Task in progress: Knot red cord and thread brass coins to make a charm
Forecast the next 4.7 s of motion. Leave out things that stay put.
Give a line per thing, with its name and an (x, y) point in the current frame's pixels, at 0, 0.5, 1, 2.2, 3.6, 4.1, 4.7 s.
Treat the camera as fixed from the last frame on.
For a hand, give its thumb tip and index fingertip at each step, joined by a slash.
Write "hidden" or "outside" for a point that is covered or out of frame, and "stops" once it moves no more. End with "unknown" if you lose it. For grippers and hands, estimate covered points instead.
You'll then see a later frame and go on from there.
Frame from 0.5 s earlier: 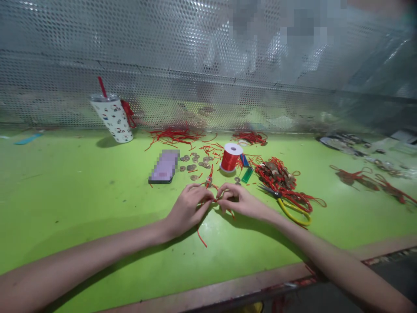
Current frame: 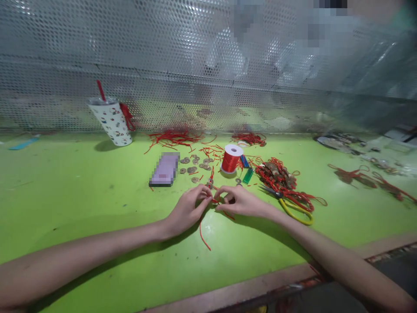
left hand: (211, 198)/(213, 199) (212, 202)/(213, 204) (214, 208)/(215, 210) (217, 220)/(223, 212) (218, 200)/(215, 189) (208, 205)/(205, 202) (209, 193)/(207, 198)
right hand: (216, 209)/(216, 204) (217, 198)/(221, 201) (218, 198)/(218, 203) (221, 172)/(223, 174) (224, 176)/(225, 173) (229, 176)/(229, 166) (211, 204)/(208, 206)

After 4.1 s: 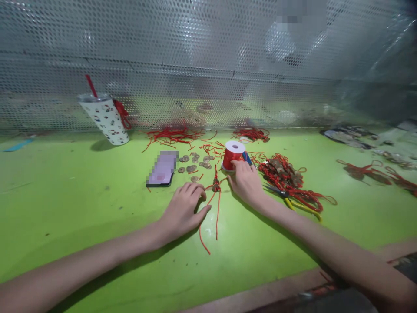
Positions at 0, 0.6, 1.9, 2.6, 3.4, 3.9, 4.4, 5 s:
left hand: (208, 205)/(205, 203) (209, 193)/(207, 198) (214, 202)/(214, 194) (214, 201)/(212, 196) (213, 195)/(210, 197) (211, 177)/(206, 181) (214, 167)/(210, 169) (205, 188)/(199, 190)
right hand: (230, 174)/(230, 164) (212, 205)/(208, 206) (214, 202)/(212, 201) (215, 200)/(213, 201) (215, 198)/(214, 198) (217, 198)/(215, 199) (214, 212)/(210, 213) (225, 181)/(221, 181)

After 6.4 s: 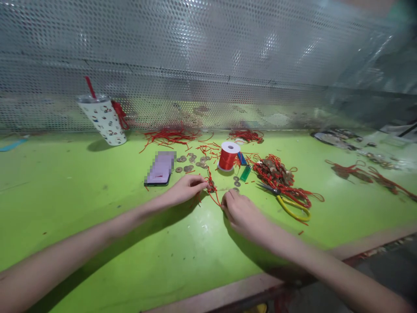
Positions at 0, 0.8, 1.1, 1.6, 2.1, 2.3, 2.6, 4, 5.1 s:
left hand: (211, 185)/(210, 191) (213, 194)/(217, 195) (214, 194)/(213, 197) (211, 198)/(216, 192) (211, 198)/(215, 192) (212, 196)/(214, 190) (217, 204)/(217, 200) (216, 188)/(217, 185) (213, 189)/(212, 193)
right hand: (228, 208)/(224, 209) (217, 185)/(218, 195) (210, 195)/(221, 203) (215, 195)/(217, 198) (213, 193)/(216, 200) (214, 191)/(217, 197) (215, 190)/(217, 196) (215, 186)/(217, 194) (217, 187)/(213, 188)

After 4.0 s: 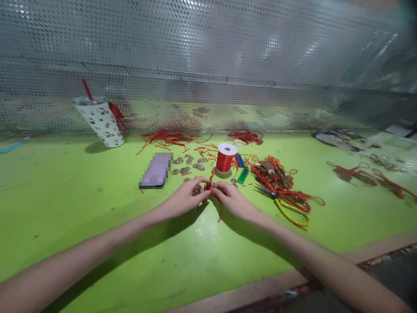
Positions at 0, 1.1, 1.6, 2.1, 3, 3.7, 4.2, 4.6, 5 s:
left hand: (212, 191)/(214, 188) (209, 192)/(208, 196) (205, 193)/(208, 193) (207, 195)/(210, 194) (206, 193)/(208, 191) (208, 185)/(206, 183) (213, 187)/(207, 199) (214, 188)/(212, 197) (211, 183)/(210, 190)
right hand: (212, 189)/(213, 197) (213, 191)/(210, 191) (213, 191)/(214, 196) (210, 192)/(210, 196) (214, 184)/(215, 187) (213, 182)/(213, 191) (208, 190)/(208, 198) (208, 195)/(203, 199) (208, 194)/(208, 201)

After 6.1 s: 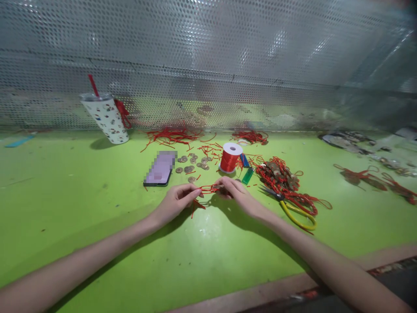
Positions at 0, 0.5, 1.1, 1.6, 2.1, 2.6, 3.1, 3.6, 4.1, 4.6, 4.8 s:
red cord charm with brass coins: (201, 192) (202, 193) (202, 195) (202, 202) (202, 205) (202, 200) (202, 203) (204, 198) (208, 197) (211, 195) (212, 195)
left hand: (205, 192)/(201, 200) (204, 192)/(200, 198) (207, 196)/(200, 199) (209, 206)/(204, 206) (208, 213)/(203, 213) (207, 199)/(201, 198) (212, 208)/(204, 205) (204, 193)/(204, 191) (203, 197)/(205, 193) (204, 196)/(206, 196) (203, 198)/(204, 201)
right hand: (221, 179)/(216, 190) (211, 197)/(212, 198) (212, 197)/(210, 199) (209, 201)/(209, 204) (207, 201)/(207, 202) (208, 195)/(208, 199) (208, 193)/(211, 197) (207, 194)/(208, 197) (205, 200)/(204, 201) stops

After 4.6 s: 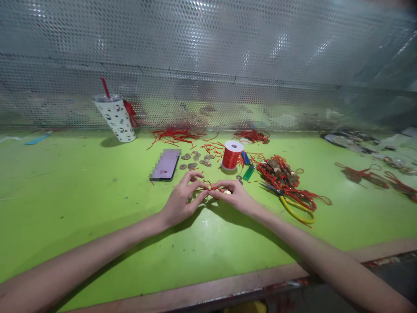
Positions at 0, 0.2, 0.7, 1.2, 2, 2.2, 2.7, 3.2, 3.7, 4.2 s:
red cord charm with brass coins: (213, 190) (213, 189) (214, 190) (219, 192) (220, 193) (219, 193) (223, 186) (215, 192) (214, 190) (213, 189)
left hand: (206, 191)/(208, 191) (205, 192)/(206, 195) (198, 185)/(196, 192) (204, 191)/(212, 187) (209, 206)/(215, 210) (211, 211)/(217, 215) (210, 204)/(218, 198) (214, 190)/(212, 198) (213, 189)/(209, 192) (215, 192)/(212, 194)
right hand: (208, 192)/(208, 193) (207, 192)/(208, 194) (209, 190)/(213, 194) (211, 187)/(215, 193) (213, 182)/(216, 190) (213, 179)/(215, 188) (218, 174)/(219, 180) (213, 182)/(213, 188) (213, 182)/(212, 190) (211, 185)/(212, 188)

